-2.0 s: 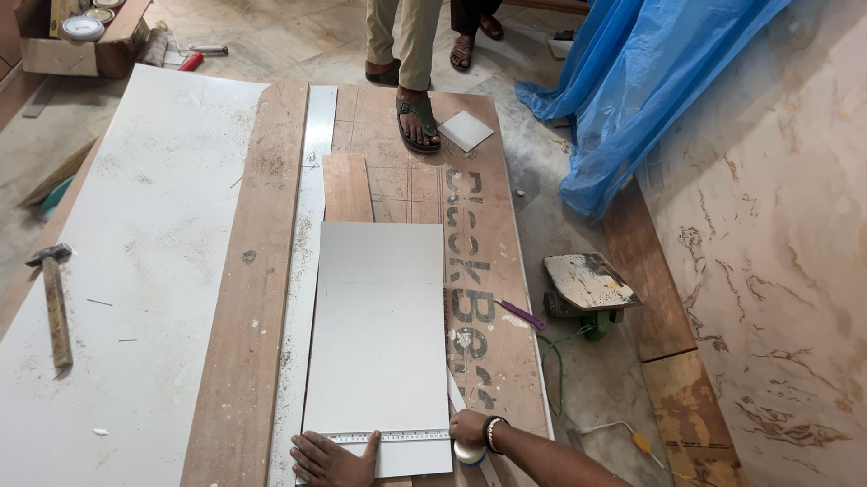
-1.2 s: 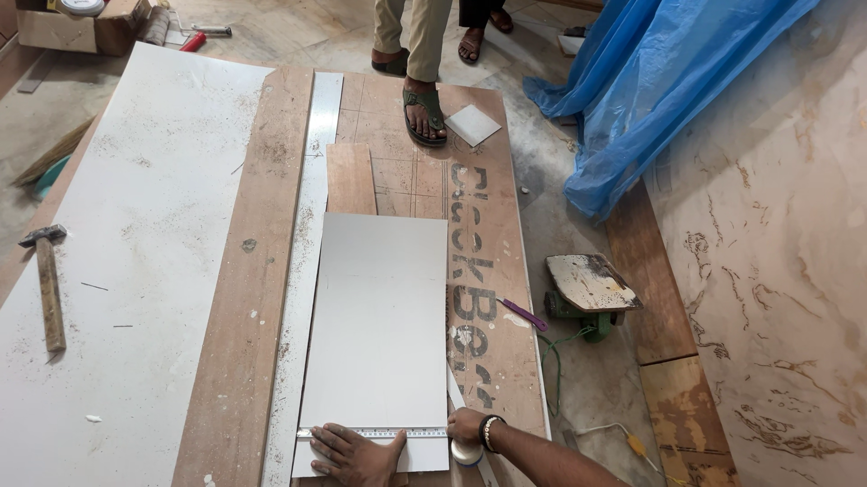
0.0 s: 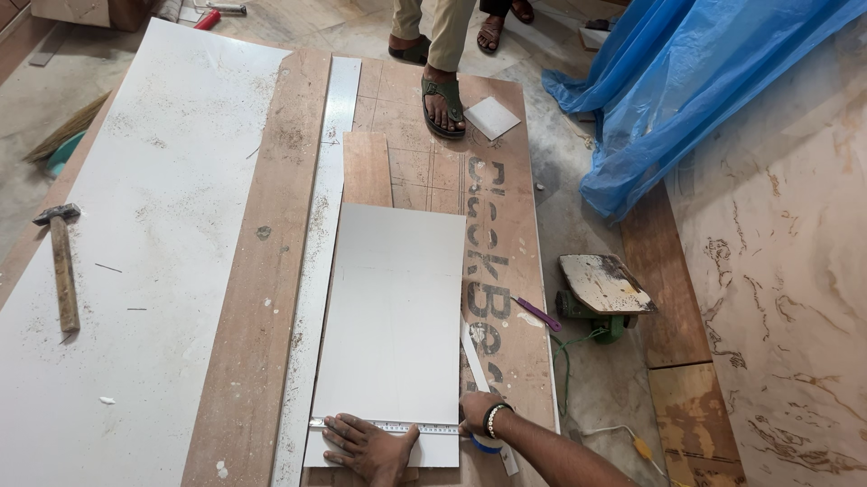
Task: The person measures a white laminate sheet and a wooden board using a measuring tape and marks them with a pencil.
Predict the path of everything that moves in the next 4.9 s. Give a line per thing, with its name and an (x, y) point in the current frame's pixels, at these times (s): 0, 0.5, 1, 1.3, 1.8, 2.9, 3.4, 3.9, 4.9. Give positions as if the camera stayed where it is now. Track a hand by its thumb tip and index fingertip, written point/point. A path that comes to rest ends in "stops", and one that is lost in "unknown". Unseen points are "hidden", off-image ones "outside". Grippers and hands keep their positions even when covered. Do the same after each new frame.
white laminate sheet: (392, 331) (396, 331) (374, 324) (356, 324) (346, 366) (341, 363) (367, 349) (365, 362) (356, 370)
blue and white measuring tape: (485, 437) (476, 436) (448, 460) (434, 420) (426, 437) (436, 420) (454, 457) outside (452, 442)
orange and white pencil: hidden hidden hidden hidden hidden (437, 421) (458, 462) outside (442, 440)
left hand: (415, 430)/(336, 421) (416, 429)/(338, 417) (389, 435)/(299, 421) (374, 396)/(289, 375) (368, 415)/(282, 396) (365, 414)/(278, 395) (301, 395)/(243, 402) (313, 431)/(312, 437) (302, 432)/(303, 438)
right hand: (462, 433)/(470, 421) (452, 408)/(468, 406) (477, 408)/(476, 391) (524, 413)/(524, 398) (548, 394)/(549, 385) (426, 415)/(434, 415) (445, 444)/(451, 447) (499, 482)/outside (442, 437)/(449, 438)

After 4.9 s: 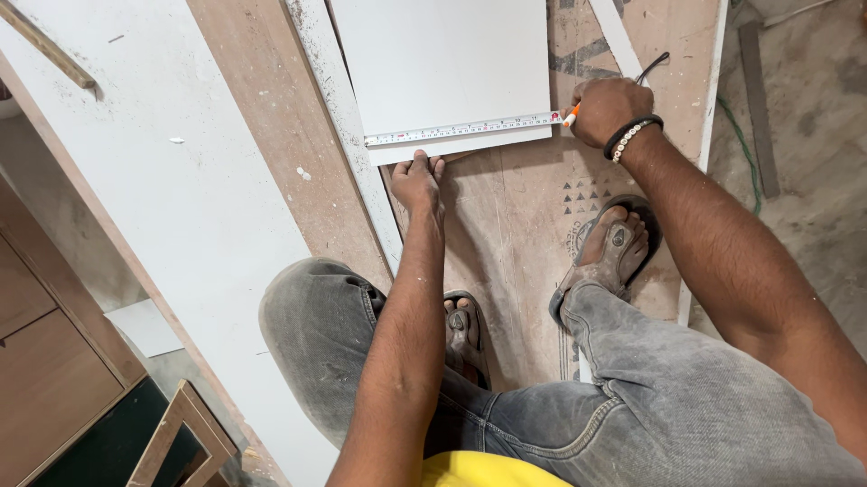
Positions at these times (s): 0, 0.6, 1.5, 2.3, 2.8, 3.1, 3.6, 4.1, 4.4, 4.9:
white laminate sheet: (447, 65) (444, 47) (412, 72) (482, 155) (499, 145) (488, 181) (445, 289) stops
blue and white measuring tape: (585, 115) (582, 119) (844, 212) (641, 205) (616, 194) (630, 203) (620, 245) (625, 239) (631, 248) (633, 245)
orange and white pencil: (572, 116) (578, 118) outside (629, 193) (604, 187) (622, 179) (640, 168) (632, 172) (643, 183) (636, 195)
left hand: (418, 152)/(422, 155) (416, 141)/(417, 143) (204, 107)/(253, 100) (347, 112)/(323, 105) (351, 141)/(351, 147) (321, 124)/(320, 142) (421, 219)/(436, 252) (451, 176)/(446, 207) (461, 157)/(465, 199) (456, 120)/(461, 173)
right hand: (571, 114)/(581, 111) (562, 116)/(575, 114) (812, 212)/(823, 187) (611, 203)/(626, 194) (590, 198)/(609, 191) (595, 197)/(614, 202) (615, 175)/(634, 191) (609, 183)/(627, 195) (608, 194)/(625, 205) (605, 204)/(629, 209)

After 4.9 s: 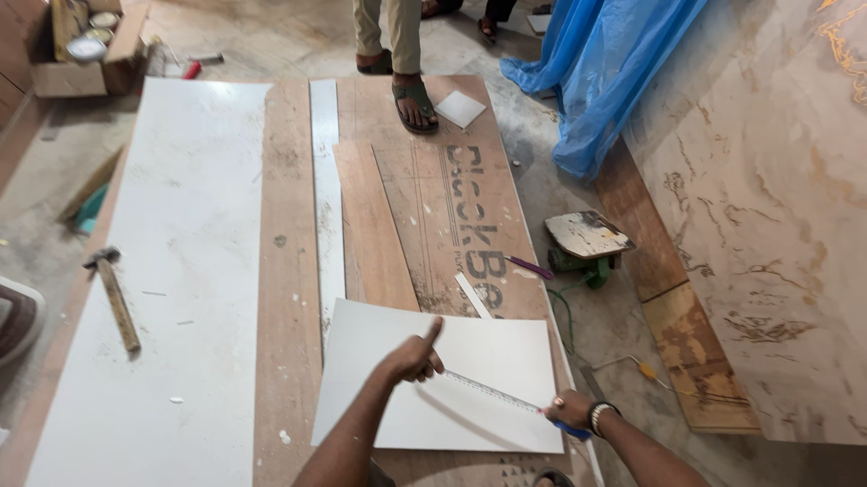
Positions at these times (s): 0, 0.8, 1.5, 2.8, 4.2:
white laminate sheet: (440, 381) (440, 381) (460, 382) (476, 350) (488, 355)
blue and white measuring tape: (569, 425) (561, 418) (560, 412) (530, 396) (576, 424)
orange and white pencil: (558, 402) (545, 394) (554, 391) (522, 385) (582, 407)
left hand: (438, 319)/(436, 372) (420, 341)/(433, 389) (367, 388)/(347, 397) (375, 375)/(372, 381) (351, 326)/(374, 361)
right hand: (540, 411)/(559, 418) (537, 406)/(551, 414) (535, 401)/(549, 413) (508, 391)/(520, 395) (561, 404)/(558, 410)

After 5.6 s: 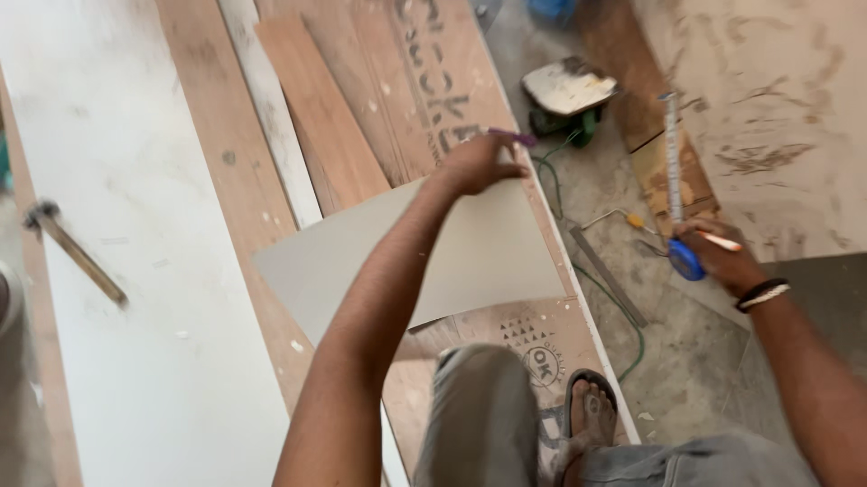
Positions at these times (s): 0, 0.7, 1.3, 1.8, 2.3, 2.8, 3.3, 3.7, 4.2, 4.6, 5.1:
white laminate sheet: (433, 254) (448, 274) (470, 281) (498, 259) (530, 281) (544, 330) (503, 271) (461, 215) (462, 207) stops
blue and white measuring tape: (684, 257) (534, 167) (614, 178) (603, 158) (633, 119) (559, 121) (570, 121) (574, 135) (565, 127) (584, 130) (569, 145)
orange and white pencil: (718, 241) (533, 151) (617, 153) (605, 130) (635, 86) (559, 89) (570, 89) (571, 105) (563, 96) (583, 97) (563, 114)
left hand: (528, 175)/(509, 155) (506, 316)/(469, 246) (505, 308)/(472, 248) (500, 311)/(496, 282) (548, 351)/(543, 313) (550, 392)/(568, 343) (525, 346)/(509, 279) (477, 289)/(468, 234) (399, 283)/(343, 286) (467, 273)/(413, 257) (462, 269)/(419, 255)
right hand: (682, 230)/(675, 233) (512, 157)/(521, 158) (590, 165)/(603, 177) (582, 143)/(583, 146) (598, 104)/(608, 120) (537, 106)/(547, 115) (545, 105)/(555, 113) (548, 122)/(562, 129) (542, 113)/(550, 117) (560, 121)/(568, 131) (541, 140)/(546, 148)

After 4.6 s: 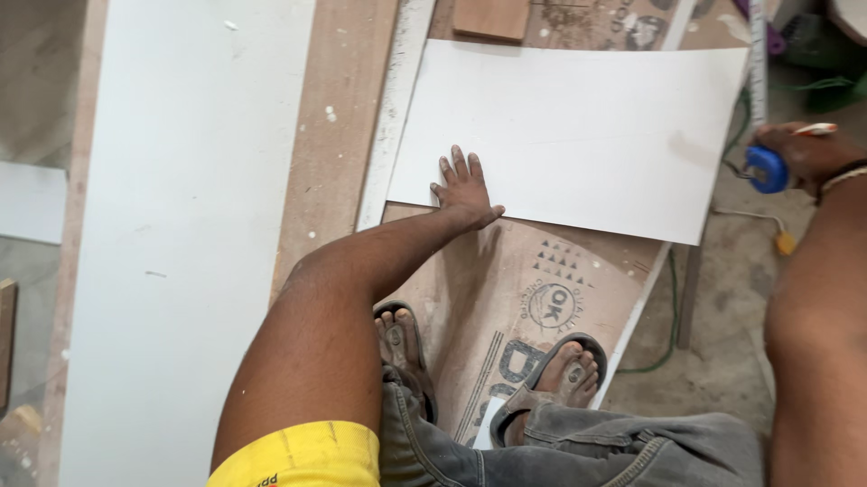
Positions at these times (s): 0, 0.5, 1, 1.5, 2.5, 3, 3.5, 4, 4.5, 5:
white laminate sheet: (562, 139) (558, 139) (585, 154) (562, 141) (550, 134) (569, 142) (576, 153) (571, 149) (583, 143) (572, 147)
blue and white measuring tape: (765, 168) (730, 174) (750, 208) (765, 191) (546, 187) (544, 189) (548, 197) (568, 198) (674, 220) (671, 228)
orange and white pencil: (814, 130) (768, 133) (782, 169) (802, 156) (541, 188) (533, 194) (530, 204) (557, 206) (665, 221) (654, 228)
left hand: (502, 210)/(469, 152) (500, 204)/(475, 154) (485, 176)/(447, 125) (418, 128)/(416, 134) (421, 144)/(415, 143) (427, 171)/(417, 156) (429, 182)/(414, 167) (427, 184)/(412, 171) (412, 180)/(412, 119) (432, 188)/(431, 149)
right hand: (755, 134)/(750, 152) (709, 141)/(705, 152) (732, 181)/(744, 195) (743, 165)/(746, 175) (528, 189)/(540, 188) (530, 188)/(542, 190) (534, 194)/(544, 196) (547, 193)/(565, 196) (650, 219)/(668, 222) (643, 224)/(659, 223)

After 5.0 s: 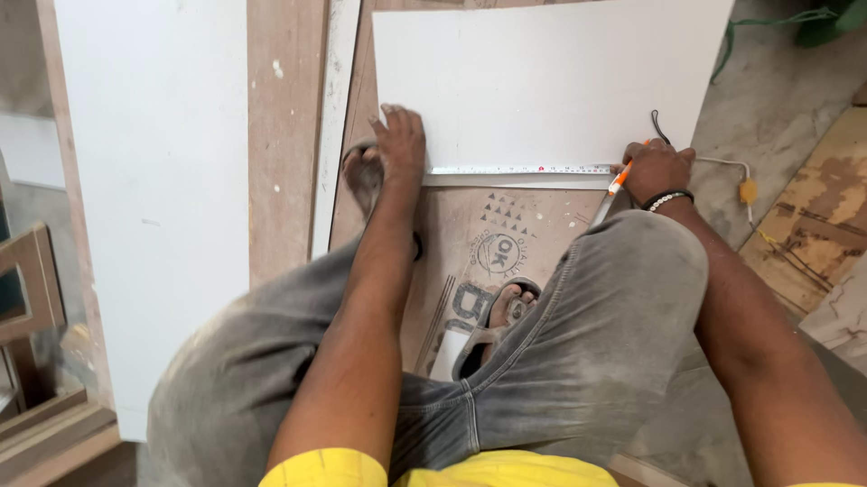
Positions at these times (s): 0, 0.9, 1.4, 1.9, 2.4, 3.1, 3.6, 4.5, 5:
white laminate sheet: (545, 95) (687, 43) (766, 33) (772, 33) (757, 21) outside outside stops
blue and white measuring tape: (642, 169) (696, 189) (714, 190) (738, 196) (726, 184) (740, 153) (666, 161) (383, 406) outside
orange and white pencil: (626, 170) (686, 192) (704, 192) (756, 185) (746, 181) (780, 177) (722, 185) outside hidden
left hand: (410, 147)/(406, 107) (584, 225)/(607, 186) (595, 248)/(606, 185) (597, 253)/(602, 190) (596, 250)/(605, 188) (596, 244)/(605, 182) (548, 188)/(544, 182) (415, 471)/(428, 401) unknown
right hand: (615, 167)/(631, 165) (662, 184)/(688, 190) (678, 186)/(710, 190) (724, 165)/(745, 178) (740, 157)/(742, 151) (764, 143)/(773, 147) (664, 162)/(700, 136) (397, 428)/(398, 401) unknown

